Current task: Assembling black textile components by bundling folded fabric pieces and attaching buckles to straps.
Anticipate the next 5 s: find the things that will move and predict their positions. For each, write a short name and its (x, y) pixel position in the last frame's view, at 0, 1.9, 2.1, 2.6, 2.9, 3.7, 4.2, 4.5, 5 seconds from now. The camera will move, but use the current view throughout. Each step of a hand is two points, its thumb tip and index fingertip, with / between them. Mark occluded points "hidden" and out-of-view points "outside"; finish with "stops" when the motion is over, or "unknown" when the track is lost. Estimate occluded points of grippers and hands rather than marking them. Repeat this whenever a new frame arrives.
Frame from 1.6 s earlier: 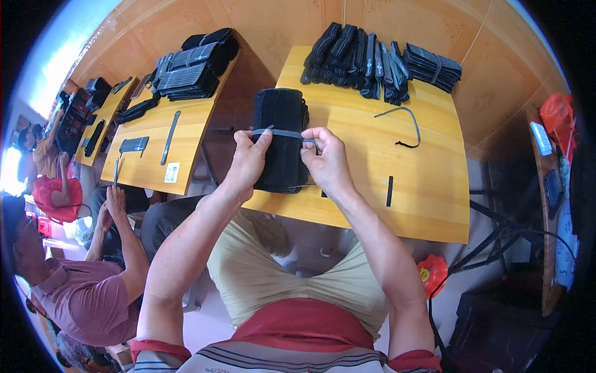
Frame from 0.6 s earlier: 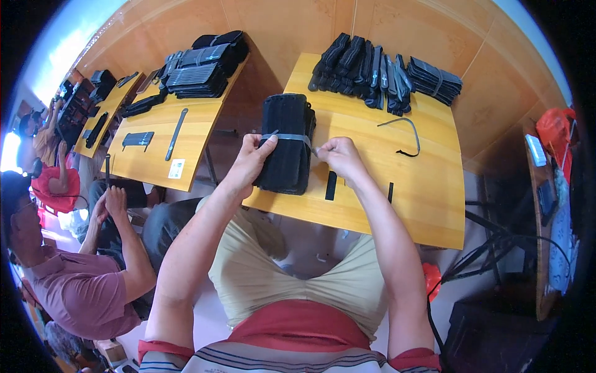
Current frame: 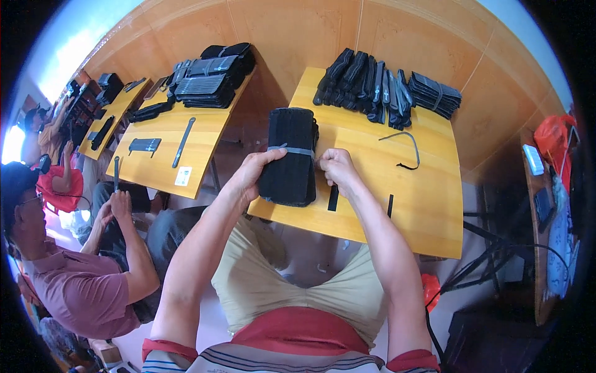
tied bundle of black fabric pieces: (291, 157) (285, 211) (288, 224) (294, 244) (311, 246) (301, 179) (305, 181) (309, 179) (313, 180)
thin grey-black tie strap: (413, 140) (413, 140) (413, 140) (413, 140) (413, 140) (413, 140) (409, 136) (404, 151) (376, 175)
left hand: (283, 150)/(289, 157) (249, 228)/(279, 194) (231, 223)/(259, 216) (257, 274)/(284, 220) (270, 294)/(290, 232) (291, 198)/(279, 152) (303, 194)/(291, 162) (305, 191)/(297, 158) (308, 192)/(295, 161)
right hand: (320, 162)/(318, 164) (317, 200)/(315, 194) (316, 214)/(307, 195) (316, 237)/(319, 199) (323, 228)/(320, 198) (389, 155)/(391, 149) (393, 147)/(389, 140) (394, 140)/(393, 135) (326, 129)/(325, 127)

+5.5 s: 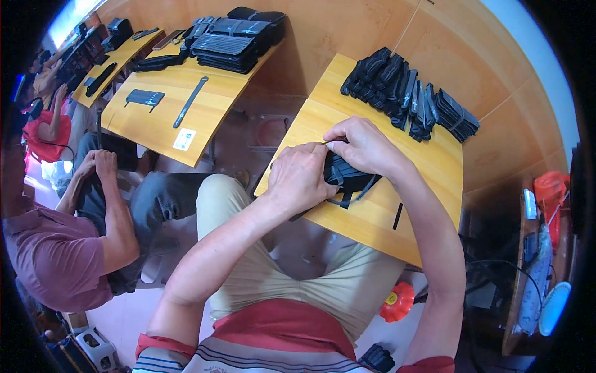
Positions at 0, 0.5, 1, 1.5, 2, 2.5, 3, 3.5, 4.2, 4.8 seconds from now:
tied bundle of black fabric pieces: (333, 173) (337, 173) (340, 167) (337, 167) (339, 170) (338, 169) (339, 173) (341, 173) (349, 175) (347, 181)
thin grey-black tie strap: (371, 183) (360, 186) (421, 214) (368, 225) (393, 184) (342, 198) (343, 204) (344, 203) (367, 199) (378, 191)
left hand: (329, 187)/(323, 155) (334, 185)/(325, 160) (334, 177)/(322, 145) (332, 177)/(321, 154) (335, 181)/(331, 146) (336, 182)/(334, 145) (339, 185)/(338, 146) (346, 185)/(336, 152) (344, 185)/(337, 153) (341, 190)/(342, 154)
right hand: (333, 145)/(330, 139) (362, 148)/(362, 145) (418, 172)/(418, 161) (371, 175)/(367, 161) (371, 192)/(371, 190) (359, 183)/(361, 181) (356, 182)/(357, 179) (356, 178)/(356, 175) (379, 203)/(397, 199) (381, 149)/(388, 148)

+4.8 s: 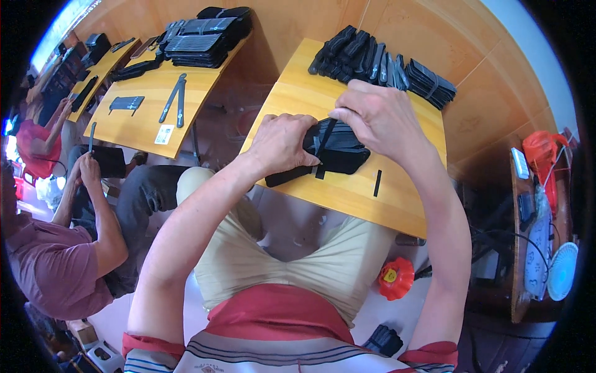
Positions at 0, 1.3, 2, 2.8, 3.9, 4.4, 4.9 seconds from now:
tied bundle of black fabric pieces: (319, 151) (317, 149) (317, 150) (317, 132) (315, 135) (319, 137) (319, 137)
thin grey-black tie strap: (326, 137) (311, 128) (313, 130) (322, 119) (320, 125) (338, 126) (327, 110)
left hand: (313, 161)/(310, 126) (310, 163)/(312, 123) (310, 166)/(313, 122) (308, 146)/(322, 133) (307, 151)/(317, 137) (308, 157)/(319, 139) (310, 162)/(319, 143)
right hand: (340, 110)/(348, 109) (305, 108)/(313, 113) (307, 116)/(313, 113) (325, 110)/(332, 110) (322, 114)/(328, 115) (351, 122)/(368, 130) (326, 91)/(332, 90)

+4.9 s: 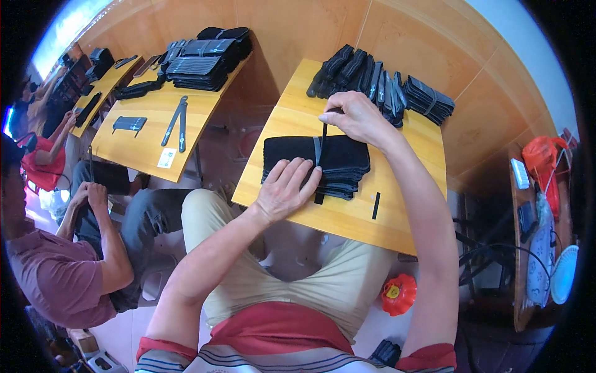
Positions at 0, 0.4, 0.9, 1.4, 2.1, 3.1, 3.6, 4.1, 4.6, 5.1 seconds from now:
tied bundle of black fabric pieces: (318, 163) (315, 163) (313, 165) (315, 166) (208, 176) (240, 194) (254, 197) (258, 201) (257, 192) (269, 207)
thin grey-black tie strap: (324, 135) (315, 140) (311, 146) (311, 144) (272, 155) (288, 198) (297, 196) (301, 204) (290, 217) (295, 244)
left hand: (308, 187)/(317, 169) (306, 183)/(315, 169) (306, 183)/(315, 172) (301, 181)/(317, 162) (213, 233)/(205, 183) (233, 225)/(236, 187) (260, 224)/(252, 191) (269, 227)/(254, 197) (277, 224)/(248, 195) (280, 252)/(250, 211)
right hand: (323, 116)/(330, 114) (309, 120)/(317, 122) (305, 134)/(314, 136) (312, 139)/(318, 140) (291, 157)/(293, 164) (288, 206)/(290, 211) (299, 204)/(296, 206) (302, 210)/(304, 209) (301, 219)/(307, 203) (302, 238)/(311, 232)

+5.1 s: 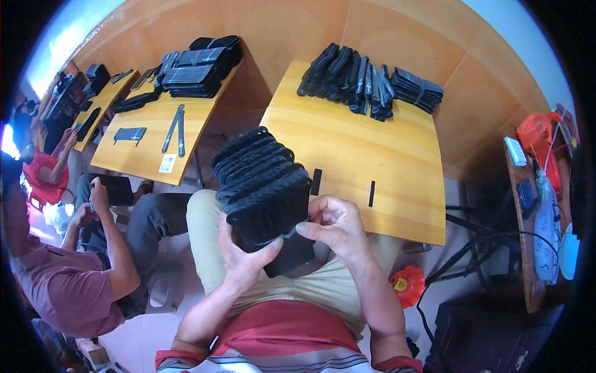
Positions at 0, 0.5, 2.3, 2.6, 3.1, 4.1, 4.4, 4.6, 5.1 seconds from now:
tied bundle of black fabric pieces: (266, 198) (265, 214) (362, 177) (374, 175) (390, 171) (435, 139) (430, 112) stops
left hand: (278, 241)/(249, 203) (267, 241)/(254, 207) (294, 136)/(315, 125) (345, 152)/(329, 107) (371, 141)/(358, 115) (417, 107)/(410, 122) (418, 104)/(409, 109) (420, 104)/(407, 108) (424, 112)/(400, 106)
right hand: (298, 225)/(307, 220) (303, 238)/(313, 199) (361, 231)/(400, 206) (384, 218)/(407, 200) (400, 216)/(420, 190) (447, 153)/(457, 155) (440, 121)/(449, 121) (437, 120)/(447, 118) (442, 124)/(450, 120)

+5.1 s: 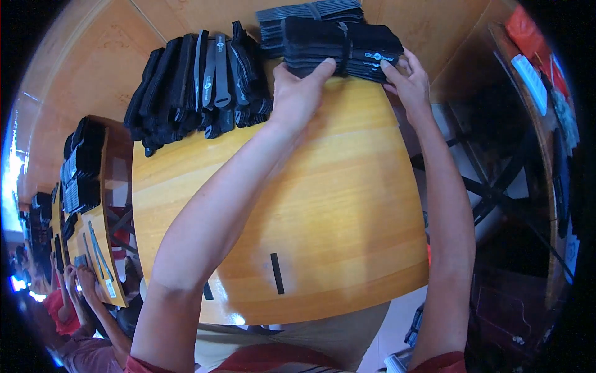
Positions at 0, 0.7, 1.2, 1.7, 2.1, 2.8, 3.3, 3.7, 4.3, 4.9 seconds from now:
tied bundle of black fabric pieces: (341, 49) (356, 57) (349, 52) (377, 81) (405, 54) (346, 68) (323, 51) stops
tied bundle of grey-black fabric pieces: (305, 14) (305, 14) (319, 14) (318, 31) (301, 27) (319, 22) (310, 12) stops
left hand: (331, 63)/(293, 68) (297, 35)/(310, 10) (278, 35)/(288, 20) (285, 37)/(289, 18) (288, 27)/(285, 14) (286, 31)/(284, 18) (278, 28)/(280, 17) (221, 60)/(223, 44) (158, 264)/(155, 252) (175, 279)/(171, 269)
right hand: (382, 61)/(395, 45) (397, 41)/(391, 56) (390, 41)/(397, 44) (426, 51)/(423, 50) (349, 60)/(343, 45) (356, 89)/(340, 48) (329, 67)/(308, 30) (354, 91)/(354, 54) (357, 158)/(369, 134) (313, 150)/(324, 133)

